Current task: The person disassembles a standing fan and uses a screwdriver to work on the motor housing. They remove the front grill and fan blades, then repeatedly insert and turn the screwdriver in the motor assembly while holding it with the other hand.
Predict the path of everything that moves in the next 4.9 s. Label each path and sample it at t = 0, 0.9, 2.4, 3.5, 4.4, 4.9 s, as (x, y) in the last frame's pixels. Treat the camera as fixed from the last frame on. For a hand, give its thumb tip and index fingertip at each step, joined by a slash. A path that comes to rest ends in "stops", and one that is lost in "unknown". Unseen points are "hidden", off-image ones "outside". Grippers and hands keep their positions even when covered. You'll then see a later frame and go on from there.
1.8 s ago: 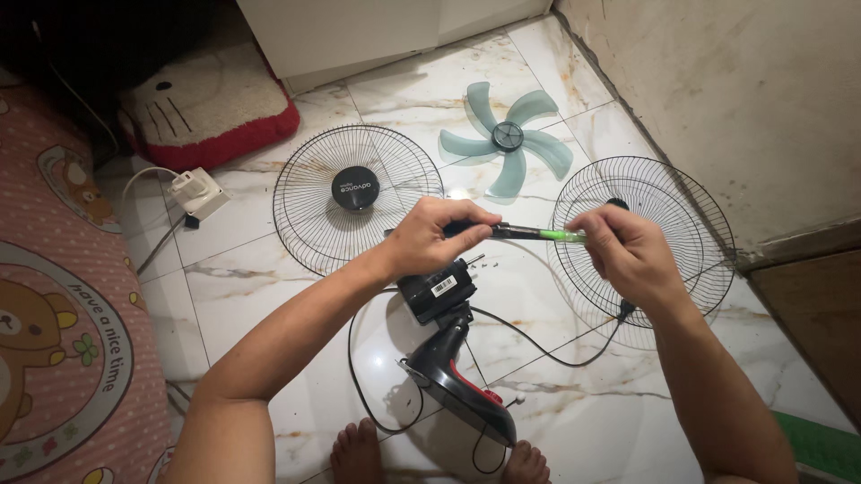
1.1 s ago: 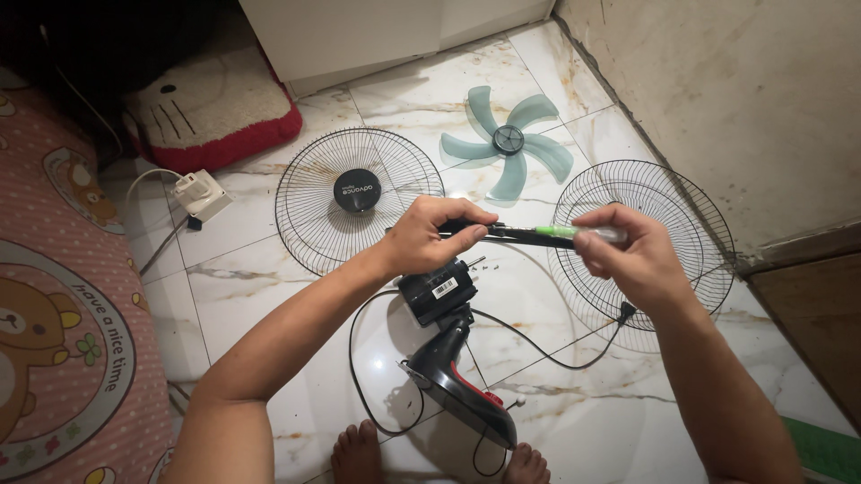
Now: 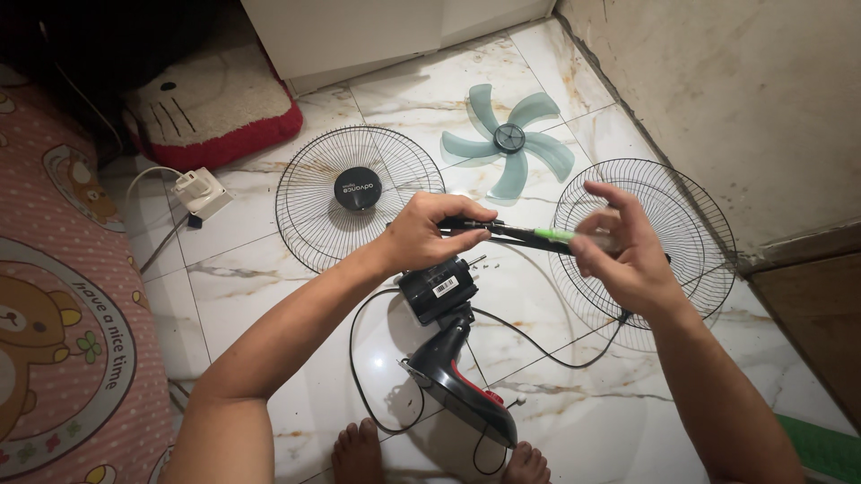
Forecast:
green-handled screwdriver: (558, 237) (551, 241) (549, 318) hidden (543, 328) (543, 328)
black grill rim ring: (514, 235) (511, 232) (474, 131) (442, 97) (471, 115) (462, 115)
translucent blue fan blade: (509, 137) (509, 137) (509, 137) (509, 137) (554, 185) (544, 187)
left hand: (485, 236)/(492, 216) (484, 232)/(491, 218) (487, 166)/(491, 153) (470, 136)/(482, 123) (514, 166)/(525, 158) (502, 187)/(511, 170)
right hand: (579, 246)/(589, 193) (559, 258)/(559, 220) (555, 325)/(562, 319) (525, 174)/(526, 179) (583, 255)/(592, 241) (566, 256)/(576, 242)

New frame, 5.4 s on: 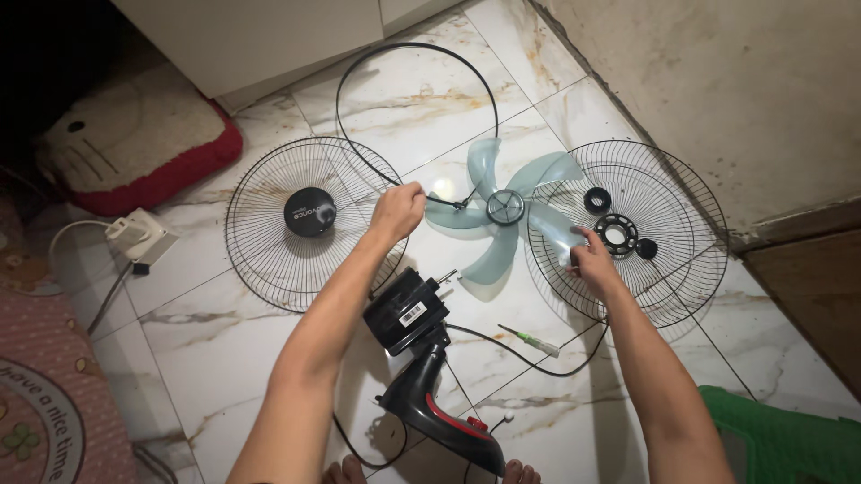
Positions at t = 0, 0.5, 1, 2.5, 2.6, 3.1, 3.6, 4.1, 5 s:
black grill rim ring: (417, 124) (406, 139) stops
black fan motor with red-trimmed base: (413, 327) (413, 327) (413, 327) (419, 335) (418, 336) (418, 341) (423, 348) (421, 346) (432, 352)
left hand: (420, 195)/(421, 198) (394, 256)/(387, 253) (417, 303)/(392, 256) (407, 359)/(397, 306) (405, 363)/(396, 301) (408, 387)/(379, 302) (412, 391)/(384, 311) (401, 335)/(405, 320) (417, 397)/(392, 302)
right hand: (573, 249)/(573, 230) (587, 224)/(597, 213) (508, 269)/(501, 266) (437, 367)/(457, 348) (435, 369)/(455, 350) (433, 371)/(455, 353) (442, 375)/(462, 358) (433, 371)/(454, 357) (440, 380)/(457, 355)

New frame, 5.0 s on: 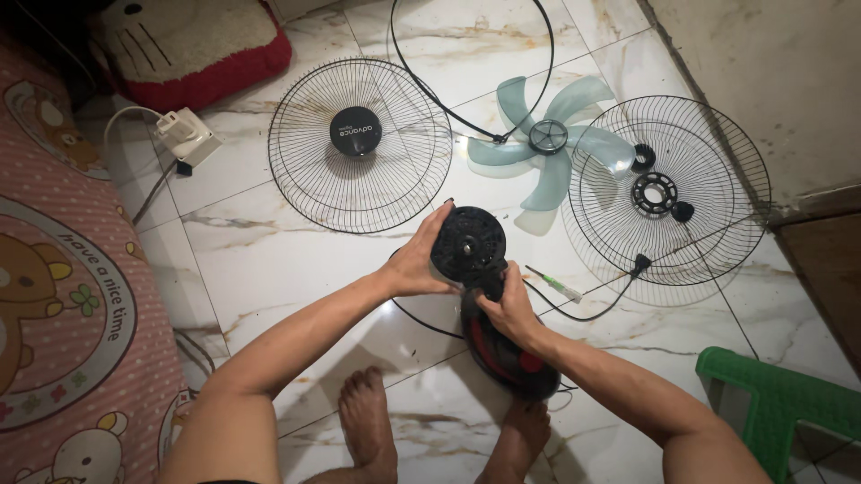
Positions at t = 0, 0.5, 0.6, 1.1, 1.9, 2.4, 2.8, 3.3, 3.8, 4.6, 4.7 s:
black fan motor with red-trimmed base: (475, 261) (472, 256) (473, 256) (473, 253) (469, 251) (467, 251) (466, 251) (469, 254) (471, 253) (468, 245) (466, 240)
left hand: (459, 296)/(448, 203) (458, 280)/(443, 204) (456, 278)/(444, 203) (451, 261)/(425, 199) (432, 227)/(440, 209) (429, 225)/(438, 211) (422, 226)/(431, 210) (440, 258)/(414, 200) (465, 279)/(460, 216) (462, 265)/(416, 194) (461, 255)/(400, 203)
right hand: (477, 291)/(496, 270) (481, 287)/(501, 272) (481, 288)/(501, 272) (481, 285)/(500, 267) (481, 283)/(499, 266) (481, 283)/(498, 267) (481, 283)/(499, 267) (481, 284)/(498, 268) (481, 283)/(499, 265) (478, 275)/(497, 260) (476, 273)/(494, 258)

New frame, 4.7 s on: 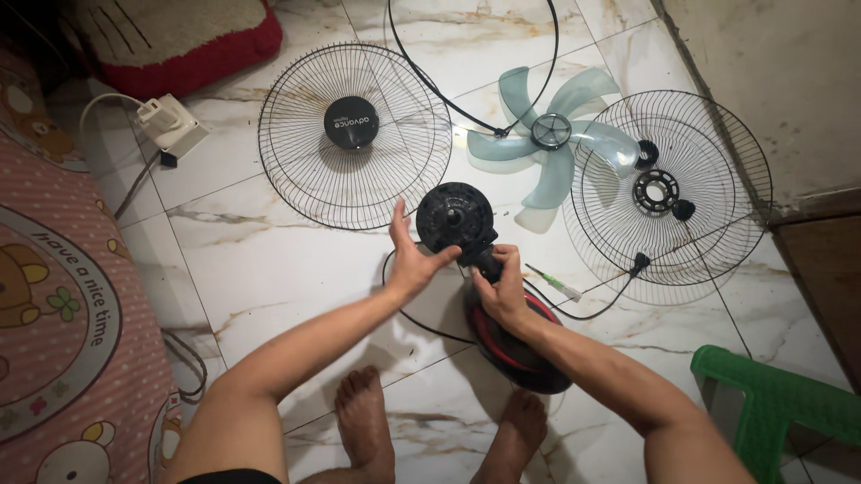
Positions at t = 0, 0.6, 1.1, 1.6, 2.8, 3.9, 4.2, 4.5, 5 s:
black fan motor with red-trimmed base: (464, 237) (453, 232) (465, 227) (465, 234) (444, 229) (451, 236) (451, 233) (448, 222) (461, 209)
left hand: (460, 252)/(397, 199) (478, 251)/(438, 210) (481, 255)/(430, 187) (469, 261)/(427, 193) (450, 259)/(397, 201) (452, 267)/(408, 205) (451, 269)/(407, 204) (450, 259)/(404, 196) (456, 243)/(419, 178)
right hand: (474, 269)/(492, 255) (459, 278)/(475, 256) (459, 284)/(465, 253) (495, 264)/(488, 254) (473, 239)/(479, 182) (478, 240)/(478, 193) (480, 235)/(483, 184) (478, 222)/(476, 188) (489, 212)/(488, 176)

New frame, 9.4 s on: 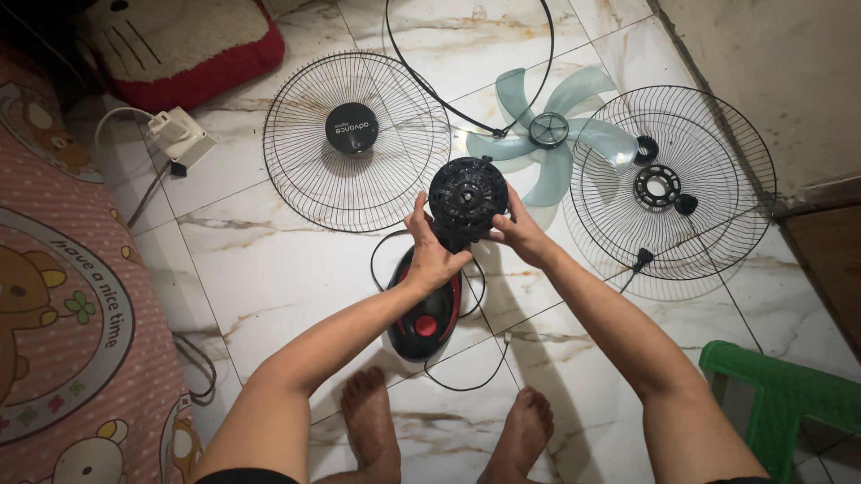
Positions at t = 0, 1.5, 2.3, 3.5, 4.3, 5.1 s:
left hand: (466, 252)/(415, 195) (460, 255)/(431, 198) (465, 253)/(436, 197) (462, 252)/(446, 205) stops
right hand: (497, 216)/(496, 178) (493, 218)/(489, 178) (495, 218)/(491, 181) (495, 217)/(492, 179) (516, 221)/(512, 215) (521, 200)/(520, 193)

